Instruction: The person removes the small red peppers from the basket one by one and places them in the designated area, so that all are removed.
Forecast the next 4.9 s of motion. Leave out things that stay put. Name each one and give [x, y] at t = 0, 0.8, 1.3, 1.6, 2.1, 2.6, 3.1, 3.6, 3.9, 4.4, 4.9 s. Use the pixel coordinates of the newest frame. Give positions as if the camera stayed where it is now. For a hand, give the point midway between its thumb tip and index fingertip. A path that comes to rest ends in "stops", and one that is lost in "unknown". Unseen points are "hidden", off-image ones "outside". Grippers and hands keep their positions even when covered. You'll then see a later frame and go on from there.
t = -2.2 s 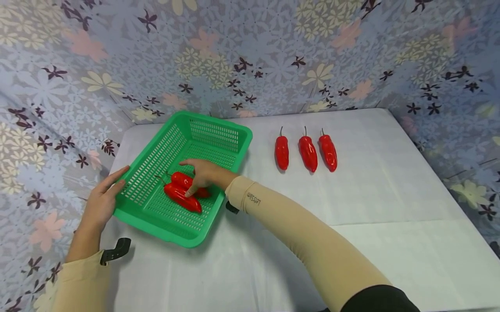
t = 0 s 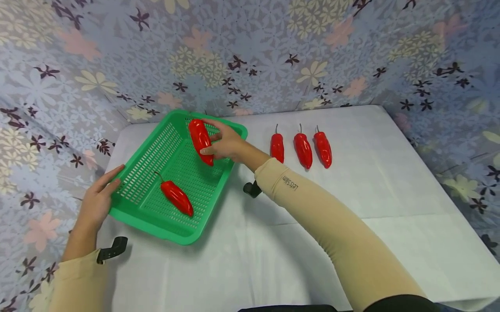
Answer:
red pepper: [202, 141] [249, 131] [281, 135] [301, 138] [331, 142] [340, 148] stops
right hand: [208, 136] [256, 123] [288, 127] [307, 131] [337, 135] [346, 144] [347, 143] [353, 110] [339, 106] [302, 102] [268, 107]

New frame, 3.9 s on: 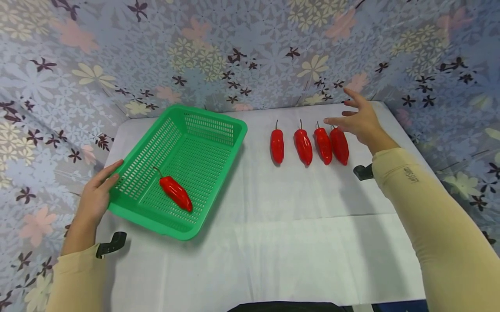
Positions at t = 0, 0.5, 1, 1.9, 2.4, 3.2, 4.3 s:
red pepper: [177, 193] [177, 193] [177, 193] [177, 193] [177, 193] [175, 192] [173, 182]
right hand: [340, 101] [303, 97] [268, 102] [202, 129] [179, 166] [173, 189] [173, 176]

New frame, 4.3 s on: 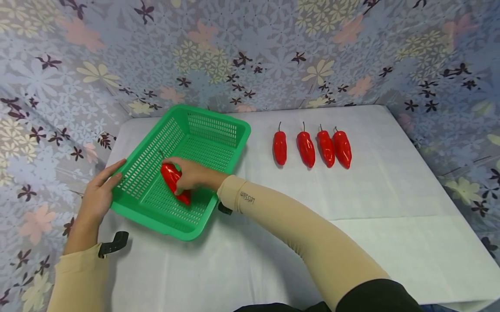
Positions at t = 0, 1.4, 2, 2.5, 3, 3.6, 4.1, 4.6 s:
red pepper: [176, 183] [244, 125] [296, 119] [342, 118] [362, 135] [360, 152] stops
right hand: [176, 177] [246, 118] [300, 110] [344, 108] [367, 126] [365, 146] [376, 133] [388, 122]

